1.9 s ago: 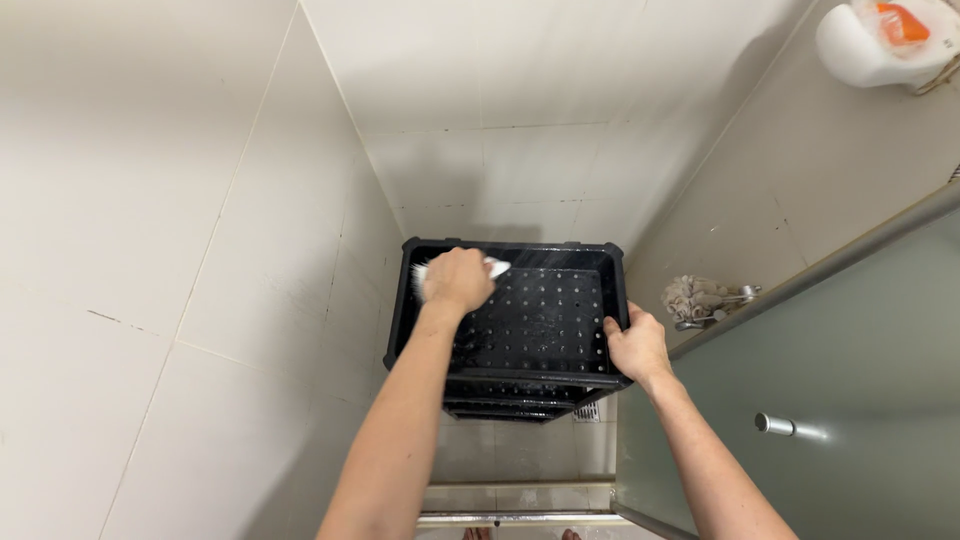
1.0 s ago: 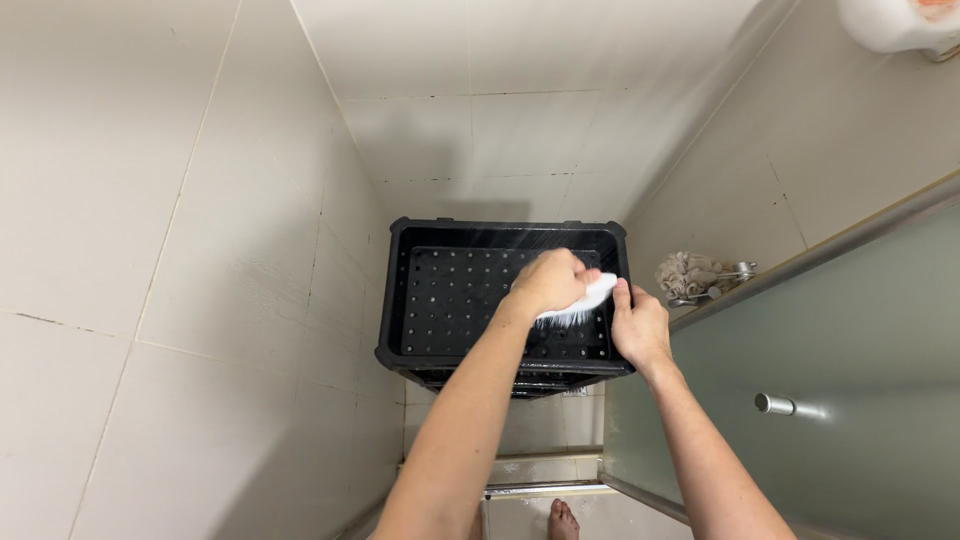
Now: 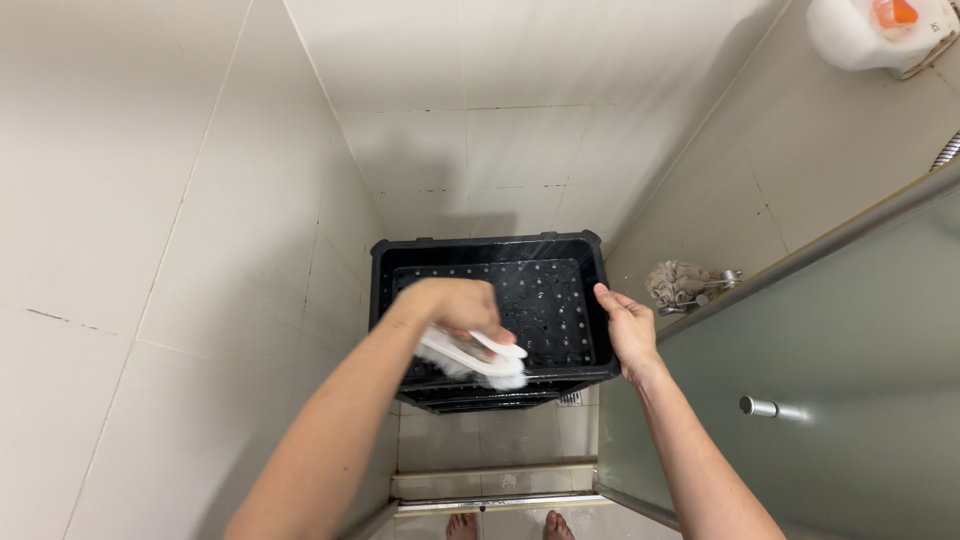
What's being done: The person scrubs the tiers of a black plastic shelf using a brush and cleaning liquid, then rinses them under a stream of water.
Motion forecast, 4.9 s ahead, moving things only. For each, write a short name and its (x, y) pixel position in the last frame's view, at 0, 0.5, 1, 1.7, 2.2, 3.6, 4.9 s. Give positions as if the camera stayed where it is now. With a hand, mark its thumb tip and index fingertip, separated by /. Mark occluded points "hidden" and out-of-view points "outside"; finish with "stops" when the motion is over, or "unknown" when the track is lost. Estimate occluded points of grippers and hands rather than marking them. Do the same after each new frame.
black plastic tiered shelf: (492, 315) (489, 309) (487, 305) (487, 302) (483, 310) (389, 266) (389, 266)
white scrub brush: (474, 357) (511, 341) (472, 336) (511, 307) (525, 333) (517, 300) (517, 300)
left hand: (514, 338)/(493, 341) (539, 334)/(519, 329) (492, 330)/(478, 334) (532, 307)/(516, 321) (558, 316)/(528, 334) (644, 344)/(638, 336) outside
right hand: (601, 284)/(589, 291) (600, 279)/(596, 288) (588, 279)/(597, 276) (582, 291)/(592, 271) (580, 286)/(587, 272) (637, 372)/(643, 346) outside

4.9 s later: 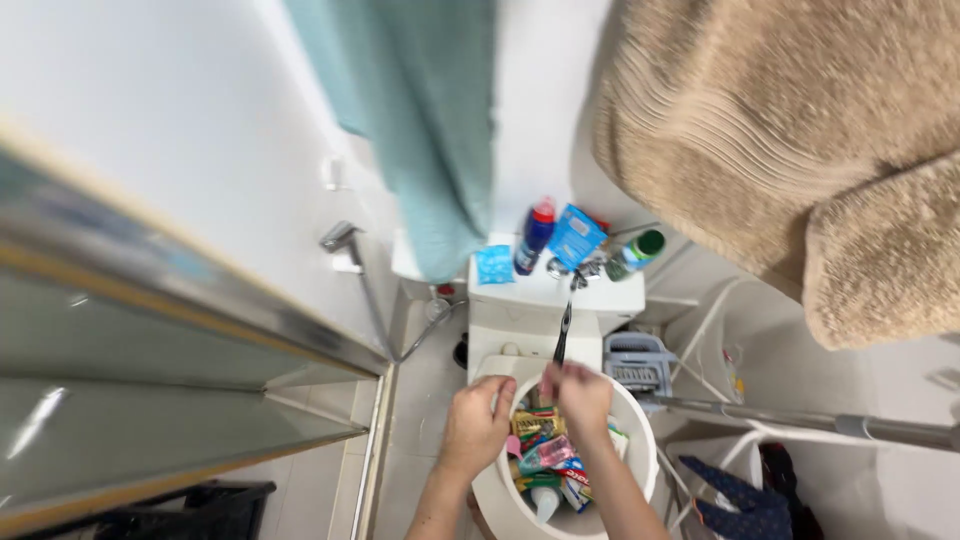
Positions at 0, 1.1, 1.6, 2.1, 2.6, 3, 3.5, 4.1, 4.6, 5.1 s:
black plastic tiered shelf: (180, 513) outside outside outside outside outside outside outside outside outside
thin black-and-white brush: (566, 327) outside outside outside outside outside outside outside outside outside
left hand: (513, 382)/(511, 376) outside outside outside outside outside outside outside outside outside
right hand: (551, 368)/(549, 377) outside outside/(8, 399) outside outside outside (3, 453)/outside outside outside outside

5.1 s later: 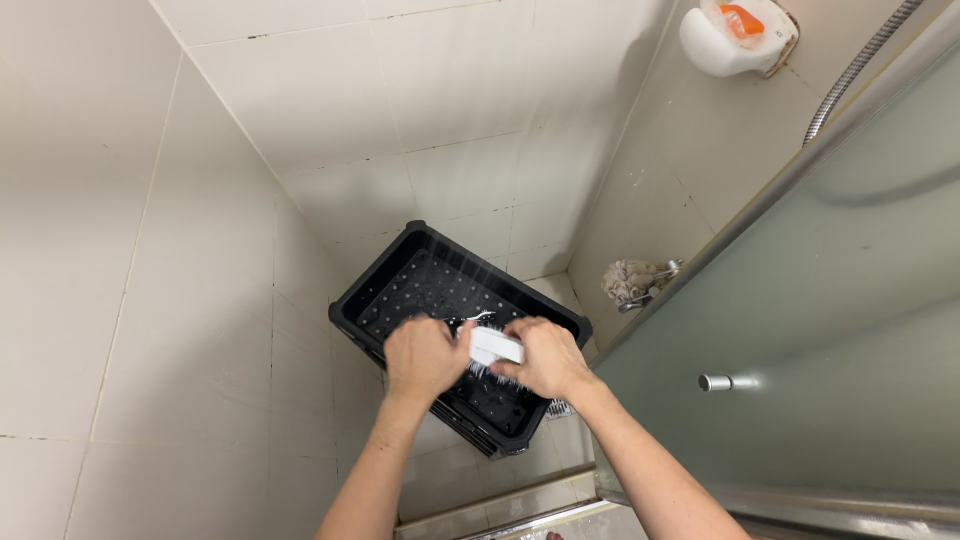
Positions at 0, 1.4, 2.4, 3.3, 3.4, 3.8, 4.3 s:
white scrub brush: (492, 348) (505, 247) (495, 287) (553, 298) (556, 301) (559, 329) (529, 404)
thin black-and-white brush: (466, 320) (438, 333) stops
left hand: (462, 324)/(442, 332) (500, 263)/(473, 260) (516, 266)/(507, 265) (576, 309)/(564, 298) (577, 313)/(563, 302) (566, 342)/(557, 323) (541, 402)/(518, 388)
right hand: (496, 372)/(509, 337) (558, 351)/(581, 286) (614, 247)/(548, 241) (637, 269)/(583, 266) (640, 264)/(584, 264) (557, 303)/(543, 290) (541, 295)/(554, 285)

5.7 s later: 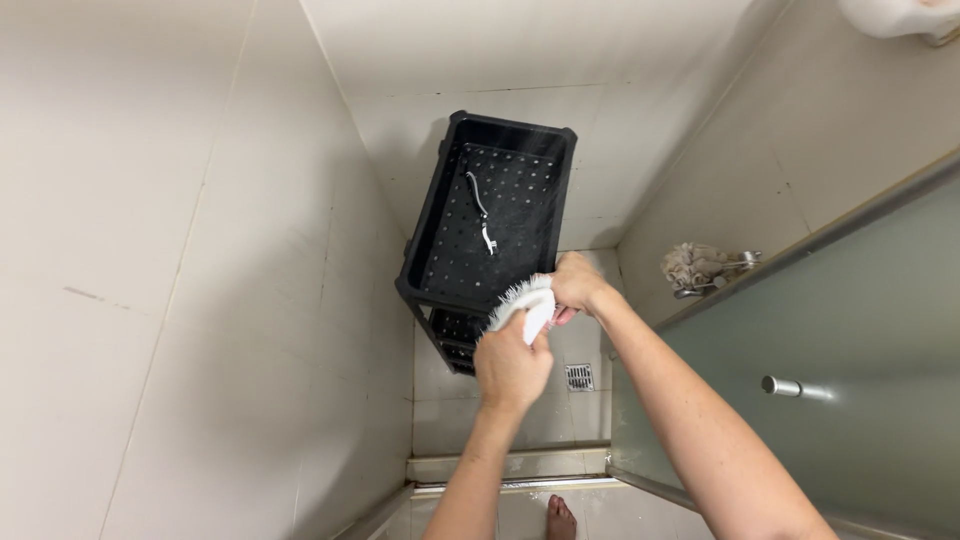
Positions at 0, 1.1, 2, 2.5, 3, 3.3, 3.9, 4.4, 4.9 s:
black plastic tiered shelf: (487, 233) (467, 212) (470, 204) (500, 239) (518, 230) (517, 231) (516, 232) (516, 229) (535, 231)
white scrub brush: (521, 312) (479, 314) (464, 301) (433, 252) (533, 253) (538, 287) (527, 261) (538, 231) (544, 222)
left hand: (541, 329)/(531, 320) (496, 325)/(491, 330) (478, 318)/(476, 317) (456, 263)/(451, 256) (566, 246)/(537, 251) (572, 262)/(545, 269) (561, 266)/(532, 279) (551, 202)/(542, 222) (563, 190)/(552, 209)
right hand: (529, 277)/(542, 297) (477, 225)/(498, 238) (473, 224)/(488, 233) (543, 246)/(537, 219) (570, 227)/(565, 217) (573, 229)/(570, 216) (571, 231)/(566, 222) (568, 244)/(566, 218) (590, 262)/(589, 217)

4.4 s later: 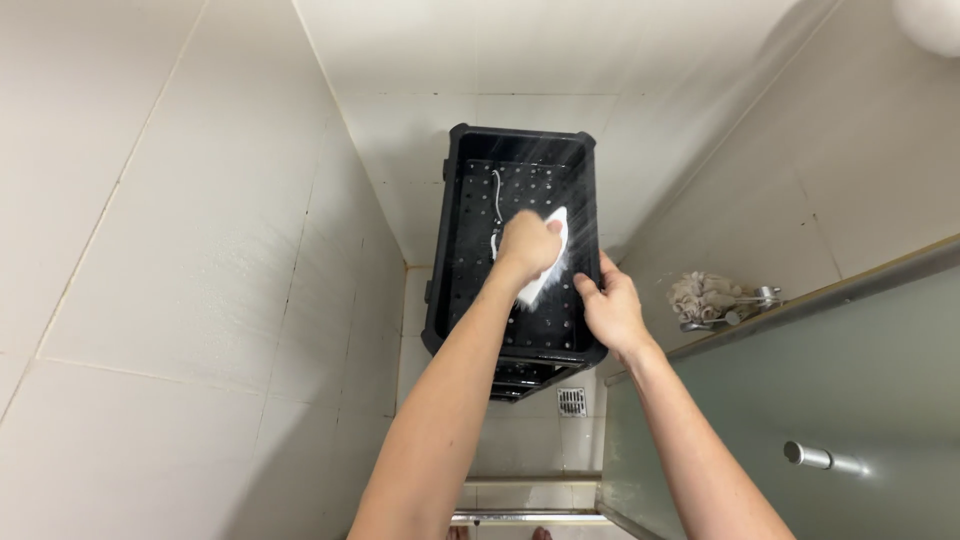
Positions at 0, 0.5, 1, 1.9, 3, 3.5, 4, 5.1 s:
black plastic tiered shelf: (514, 258) (536, 264) (541, 276) (537, 266) (528, 278) (527, 277) (532, 278) (528, 287)
white scrub brush: (543, 255) (550, 244) (433, 182) (460, 289) (462, 280) (461, 271) (494, 322) (549, 253)
left hand: (561, 222)/(549, 244) (576, 208)/(561, 229) (444, 171)/(443, 169) (473, 273)/(474, 266) (468, 278)/(461, 267) (470, 270)/(462, 262) (517, 307)/(504, 307) (568, 227)/(552, 236)
right hand: (577, 274)/(577, 242) (602, 296)/(604, 243) (616, 291)/(618, 232) (610, 286)/(619, 230) (602, 293)/(610, 236) (601, 292)/(612, 234) (600, 297)/(612, 238) (596, 291)/(604, 261)

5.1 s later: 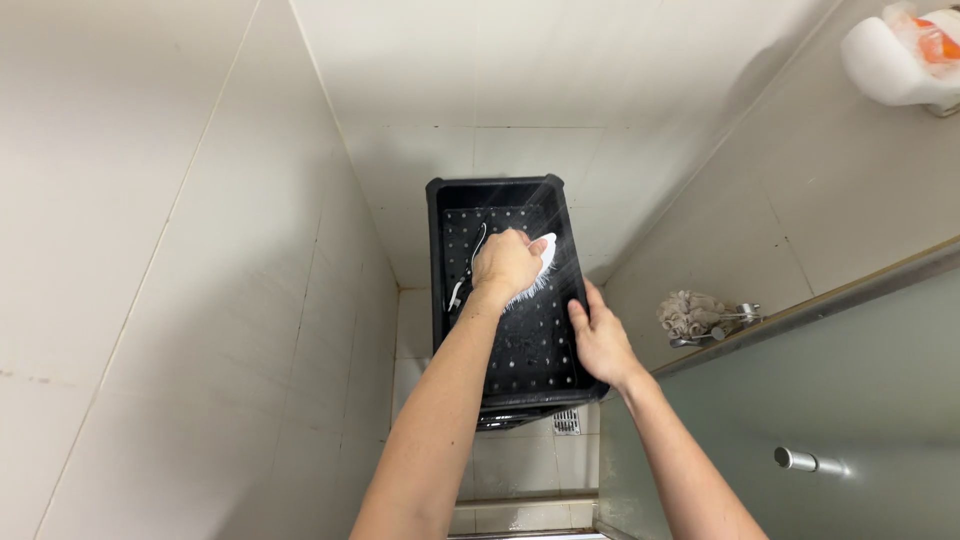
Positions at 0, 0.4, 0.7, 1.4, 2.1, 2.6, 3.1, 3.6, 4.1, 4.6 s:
black plastic tiered shelf: (510, 300) (527, 310) (531, 300) (542, 292) (539, 283) (535, 278) (541, 276) (550, 272) (540, 264) (547, 274)
white scrub brush: (528, 267) (510, 218) (494, 203) (471, 248) (537, 353) (527, 343) (491, 263) (492, 276) (550, 372) (464, 339)
left hand: (544, 242)/(531, 251) (547, 216)/(528, 220) (525, 212)/(512, 206) (470, 239)/(473, 257) (507, 341)/(528, 342) (497, 339)/(518, 342) (478, 262)/(488, 267) (494, 287)/(501, 300) (576, 394)/(552, 392) (474, 345)/(469, 347)
right hand: (573, 301)/(580, 273) (585, 328)/(591, 274) (596, 309)/(601, 261) (601, 310)/(618, 225) (598, 308)/(620, 222) (600, 305)/(624, 220) (598, 306)/(625, 222) (585, 287)/(571, 275) (573, 281)/(562, 312) (568, 351)/(559, 328)

